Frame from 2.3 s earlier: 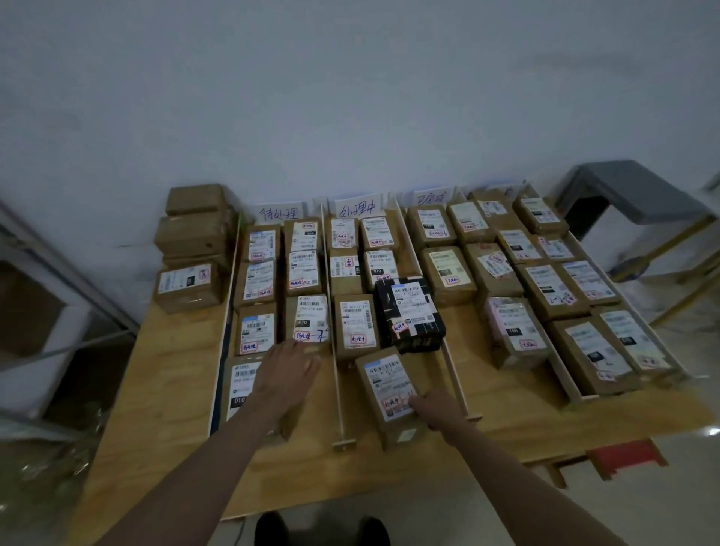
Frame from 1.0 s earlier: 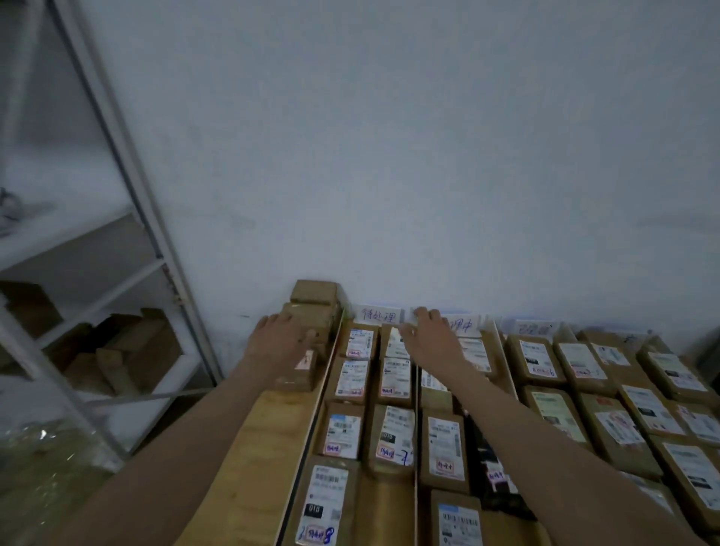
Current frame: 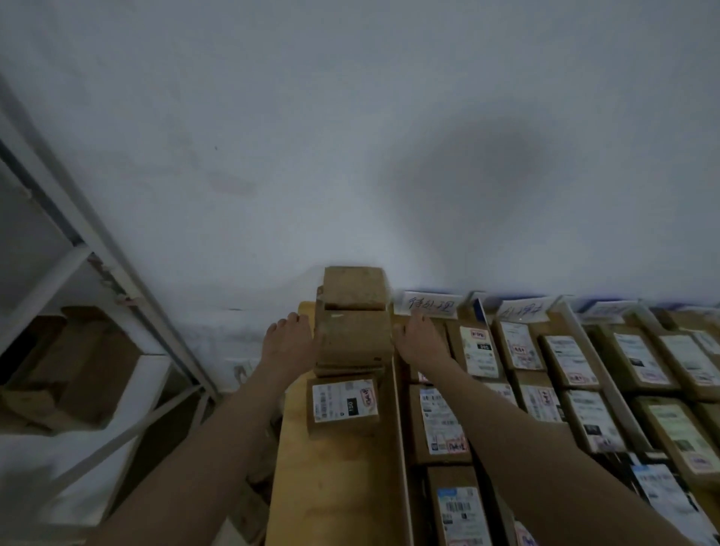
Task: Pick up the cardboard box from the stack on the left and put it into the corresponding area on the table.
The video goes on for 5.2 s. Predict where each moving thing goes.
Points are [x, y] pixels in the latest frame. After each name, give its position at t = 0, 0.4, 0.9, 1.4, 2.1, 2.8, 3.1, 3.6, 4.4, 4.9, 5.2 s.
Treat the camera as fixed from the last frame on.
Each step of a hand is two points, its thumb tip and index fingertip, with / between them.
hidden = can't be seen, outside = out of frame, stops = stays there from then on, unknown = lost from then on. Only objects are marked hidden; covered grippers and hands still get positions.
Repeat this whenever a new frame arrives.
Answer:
brown cardboard box with white label: [353, 337] [354, 335] [361, 323] [392, 364] [413, 414] [576, 439] [672, 524] outside outside outside outside
left hand: [320, 327]/[303, 321] [332, 333]/[320, 334] [350, 329]/[335, 319] [366, 398]/[353, 323] [405, 380]/[383, 358] [514, 456]/[482, 406] outside/[557, 488] outside outside outside/[700, 502] outside/[692, 499]
right hand: [399, 324]/[411, 315] [379, 336]/[390, 337] [390, 324]/[397, 327] [438, 352]/[435, 366] [454, 435]/[449, 422] [630, 479]/[604, 485] outside outside outside outside outside

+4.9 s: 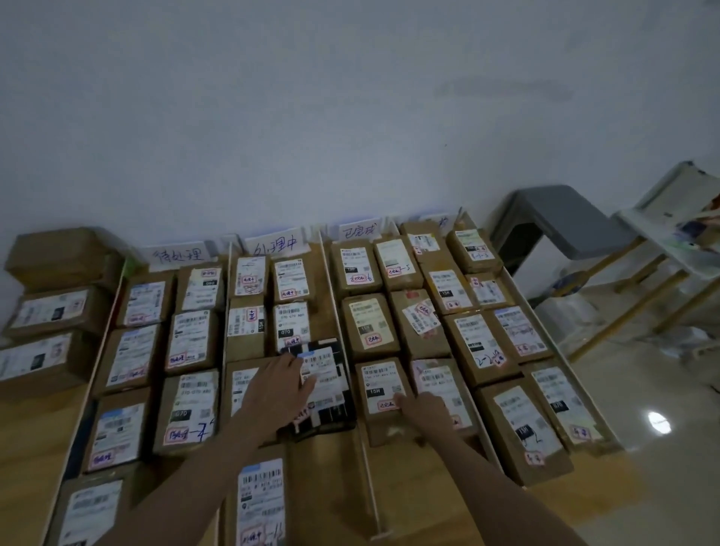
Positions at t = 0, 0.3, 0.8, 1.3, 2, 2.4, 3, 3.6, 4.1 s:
cardboard box labelled 150: [43, 362] [43, 362] [43, 362] [43, 362] [43, 362] [43, 362] [43, 362] [25, 395] [18, 406]
left hand: [314, 372]/[303, 365] [315, 375]/[303, 364] [270, 351]/[256, 346] [18, 464]/[6, 454] outside outside outside outside outside
right hand: [399, 392]/[410, 413] [399, 391]/[405, 408] [376, 316]/[384, 309] [192, 366]/[209, 335] outside outside [41, 360]/[57, 354] [18, 402]/[49, 401] outside/[13, 415]

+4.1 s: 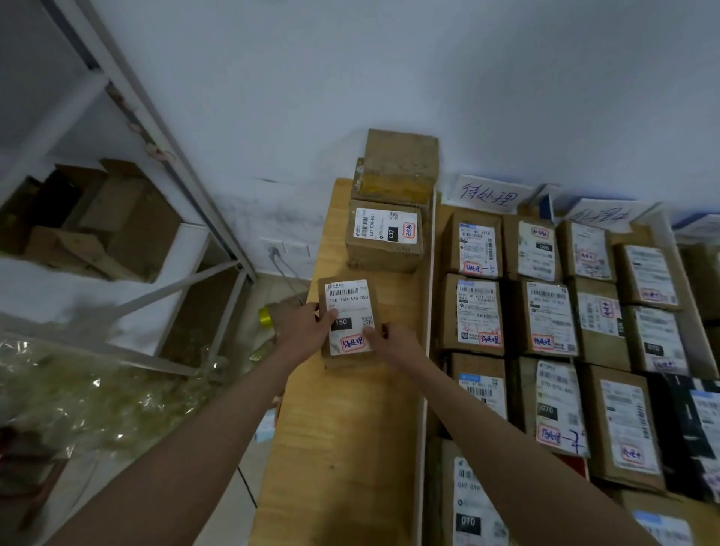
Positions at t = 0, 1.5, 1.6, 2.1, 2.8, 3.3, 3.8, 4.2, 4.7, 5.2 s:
cardboard box labelled 150: [349, 320] outside [570, 545] [552, 515] stops
cardboard box labelled 032: [385, 233] [385, 233] [385, 233] [385, 233] [385, 233] [385, 233] [385, 233] [385, 233] [376, 255] [357, 280]
left hand: [336, 306]/[328, 315] outside/[497, 493] [520, 537]/[496, 487] [491, 515]/[469, 476] [443, 453]/[402, 410] [348, 338]/[316, 303] [347, 240]/[328, 229] [354, 224]/[338, 228] [350, 235]/[324, 230] [350, 267]/[340, 266]
right hand: [364, 327]/[366, 336] outside outside outside [623, 447]/[624, 414] [518, 334]/[526, 308] [444, 254]/[460, 239] [422, 238]/[427, 229] [381, 278]/[412, 261] [371, 289]/[377, 299]

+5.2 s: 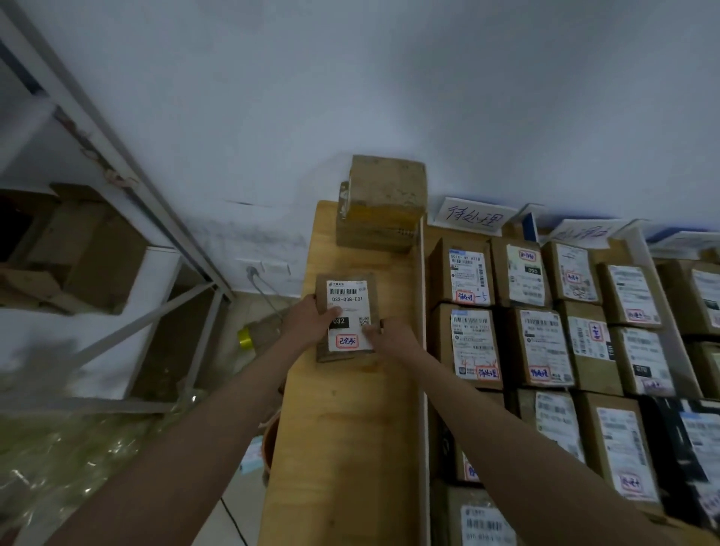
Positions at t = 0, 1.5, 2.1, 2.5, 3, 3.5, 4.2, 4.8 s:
cardboard box labelled 032: [347, 315] outside outside outside outside outside outside outside
left hand: [340, 305]/[328, 302] outside outside outside outside outside outside outside
right hand: [364, 327]/[369, 336] outside outside outside outside outside outside outside

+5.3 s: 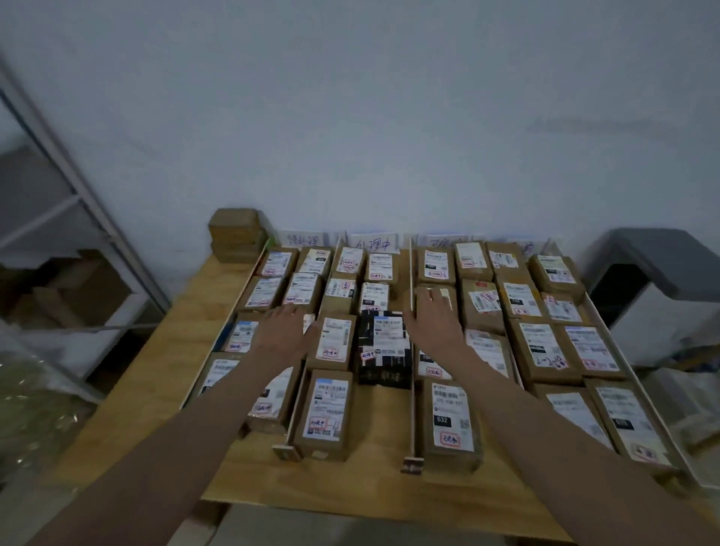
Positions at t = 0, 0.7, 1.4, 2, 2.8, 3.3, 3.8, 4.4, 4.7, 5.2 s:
yellow-taped cardboard box labelled 122: [235, 225] [235, 225] [235, 225] [234, 223] [226, 240] [198, 267] [185, 265] [234, 296] [268, 330] [368, 410]
left hand: [317, 320]/[303, 310] [129, 319]/[129, 310] [152, 242]/[152, 240] [207, 220]/[201, 223] [201, 234]/[200, 224] [170, 243]/[164, 253] [155, 226]/[159, 242] [161, 284]/[170, 277] [195, 302]/[207, 294] [276, 345]/[281, 331]
right hand: [407, 306]/[416, 293] [212, 309]/[228, 294] [214, 239]/[228, 236] [241, 217]/[251, 223] [237, 219]/[239, 239] [193, 249]/[217, 243] [183, 257]/[196, 266] [220, 297]/[227, 322] [262, 332]/[258, 360] [373, 412]/[382, 434]

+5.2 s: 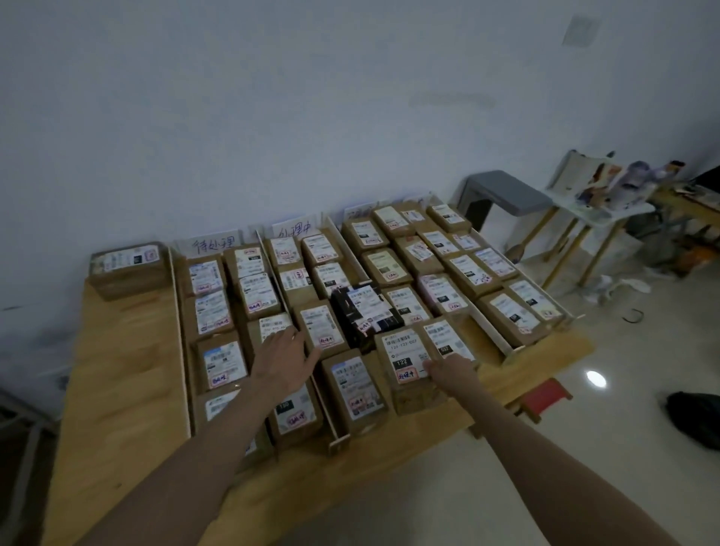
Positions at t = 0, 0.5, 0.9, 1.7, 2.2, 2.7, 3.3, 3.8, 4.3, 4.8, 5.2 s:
cardboard box with torn label 070: [129, 269] [129, 269] [129, 269] [129, 269] [129, 269] [129, 269] [129, 269] [129, 269] [115, 277] [111, 284] [119, 290]
left hand: [319, 344]/[302, 332] [311, 350]/[292, 343] [312, 352]/[292, 345] [240, 313]/[221, 312] [89, 343]/[65, 336] [1, 354]/outside [37, 293]/[26, 288] [87, 272]/[75, 275] [94, 274]/[63, 266] [101, 286]/[96, 294] [94, 291]/[87, 296]
right hand: [427, 359]/[437, 373] [417, 358]/[427, 370] [411, 356]/[420, 369] [348, 265]/[353, 258] [210, 284]/[226, 264] [128, 314]/[150, 292] [135, 267]/[151, 256] [148, 252]/[156, 248] [131, 281]/[148, 273] [125, 274]/[138, 265] [129, 291]/[135, 293]

